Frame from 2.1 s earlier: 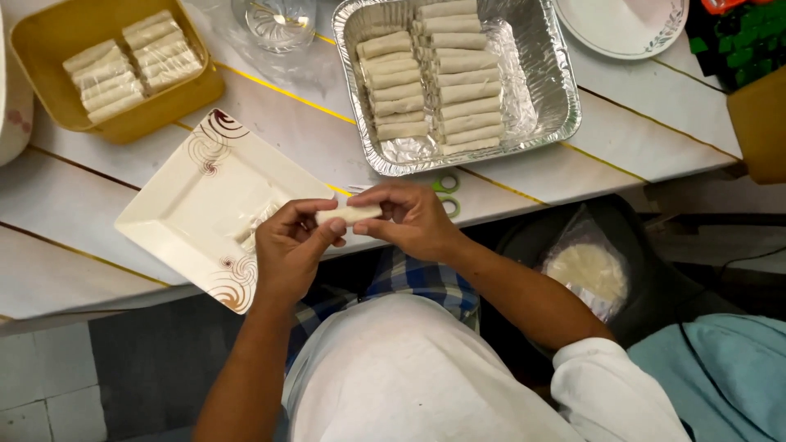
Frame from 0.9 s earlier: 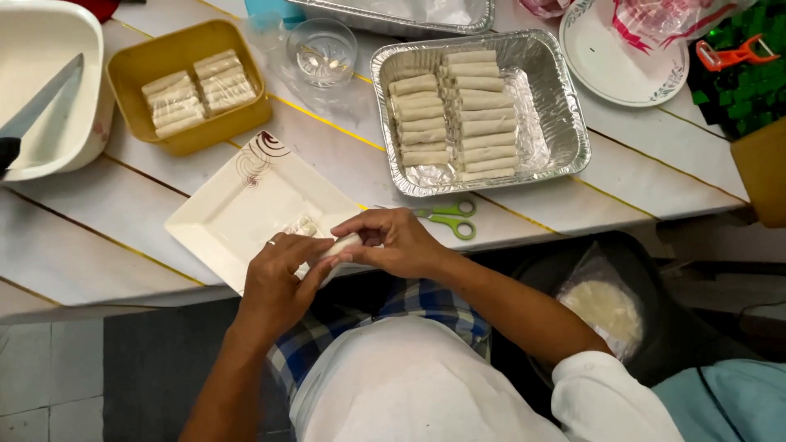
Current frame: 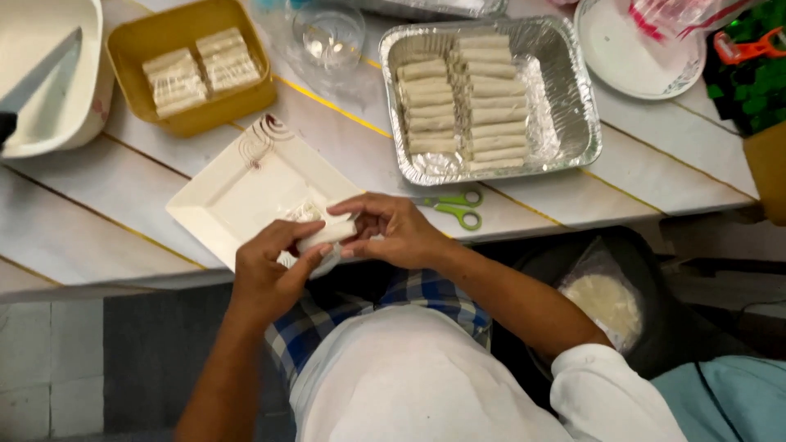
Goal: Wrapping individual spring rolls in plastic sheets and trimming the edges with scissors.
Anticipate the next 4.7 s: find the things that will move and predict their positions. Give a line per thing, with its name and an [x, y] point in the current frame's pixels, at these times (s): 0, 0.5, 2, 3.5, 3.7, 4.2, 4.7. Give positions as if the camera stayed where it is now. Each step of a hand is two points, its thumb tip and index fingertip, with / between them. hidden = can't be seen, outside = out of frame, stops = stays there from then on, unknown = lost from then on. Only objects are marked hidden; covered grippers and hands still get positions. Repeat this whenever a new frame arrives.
white spring roll: [327, 232] [322, 238] [313, 237] [240, 195] [260, 201] [285, 214] [285, 214]
left hand: [328, 247]/[322, 223] [329, 248]/[321, 225] [320, 250]/[311, 227] [244, 204]/[232, 190] [260, 212]/[255, 200] [281, 219]/[280, 209] [282, 220]/[281, 213]
right hand: [345, 252]/[335, 207] [336, 251]/[326, 215] [336, 251]/[322, 206] [322, 257]/[318, 224] [315, 252]/[313, 228] [327, 255]/[327, 253] [334, 254]/[329, 256]

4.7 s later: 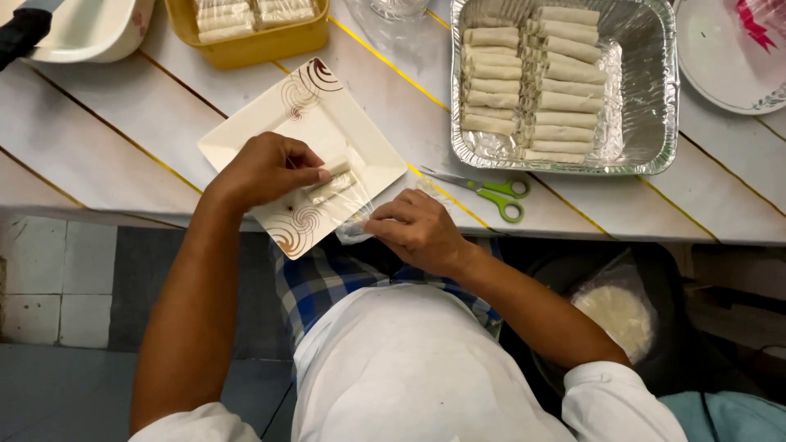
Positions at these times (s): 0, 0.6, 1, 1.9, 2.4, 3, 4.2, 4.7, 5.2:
left hand: [320, 180]/[319, 172] [322, 184]/[321, 172] [323, 189]/[322, 174] [323, 185]/[323, 171] [326, 188]/[325, 171] [331, 189]/[327, 172] [307, 160]/[307, 152] [311, 179]/[308, 161] [327, 186]/[324, 171]

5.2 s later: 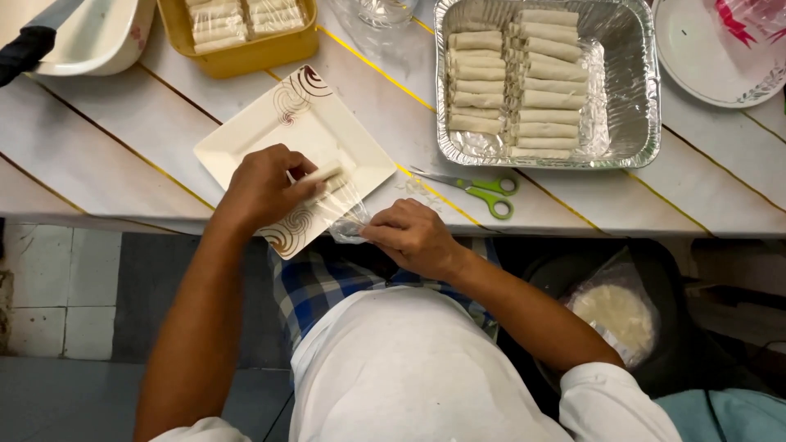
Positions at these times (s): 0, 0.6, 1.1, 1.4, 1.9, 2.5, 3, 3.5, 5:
left hand: [317, 186]/[315, 172] [313, 184]/[313, 169] [314, 184]/[312, 172] [314, 185]/[311, 173] [313, 189]/[311, 175] [314, 189]/[312, 175] [308, 173]/[304, 166] [302, 175]/[301, 164] [321, 189]/[318, 172]
right hand: [366, 233]/[364, 233] [366, 234]/[366, 234] [365, 235]/[367, 235] [366, 236]/[366, 236] [365, 238]/[368, 236] [372, 232]/[362, 214] [369, 234]/[360, 210] [366, 235]/[360, 219] [370, 235]/[371, 225]

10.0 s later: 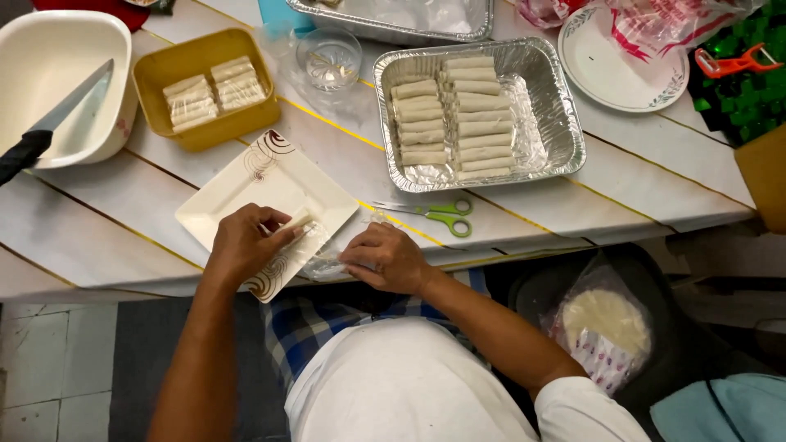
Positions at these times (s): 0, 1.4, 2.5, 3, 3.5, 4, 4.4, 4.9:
white spring roll: [291, 226] [291, 228] [288, 229] [288, 228] [290, 227] [296, 210] [309, 219] [310, 222]
clear plastic sheet: [321, 258] [321, 260] [317, 260] [317, 260] [318, 261] [279, 227] stops
left hand: [297, 232]/[287, 220] [283, 218]/[278, 213] [268, 210]/[269, 211] [274, 223]/[274, 218] [288, 231]/[283, 221] [291, 209]/[308, 211] [306, 216]/[311, 229] [313, 217]/[315, 230]
right hand: [342, 266]/[345, 261] [343, 268]/[345, 259] [340, 266]/[338, 258] [339, 267]/[337, 258] [339, 272]/[337, 257] [346, 256]/[349, 214] [333, 251]/[332, 217] [332, 245]/[331, 221]

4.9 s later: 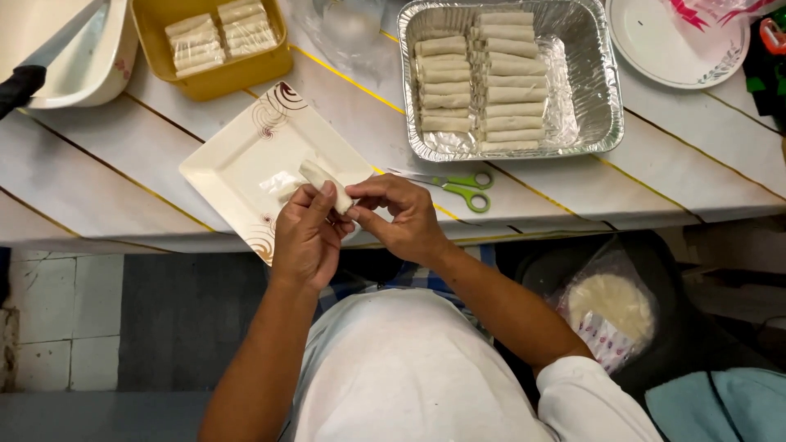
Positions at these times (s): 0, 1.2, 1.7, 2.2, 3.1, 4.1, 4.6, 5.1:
white spring roll: [325, 187] [359, 217] [368, 209] [283, 184] [304, 187] [302, 186] [308, 189] [352, 213]
clear plastic sheet: [282, 188] [282, 188] [282, 188] [282, 188] [282, 188] [328, 225] [297, 182] [297, 182]
left hand: [328, 182]/[330, 196] [363, 226]/[358, 204] [375, 221]/[373, 196] [289, 191]/[287, 179] [302, 189]/[302, 178] [303, 197]/[299, 181] [308, 197]/[306, 180] [362, 221]/[360, 202]
right hand: [349, 213]/[349, 187] [362, 219]/[364, 200] [377, 209]/[378, 177] [392, 206]/[394, 179] [373, 231]/[374, 202] [350, 237]/[348, 233] [359, 232]/[362, 203] [365, 223]/[369, 188]

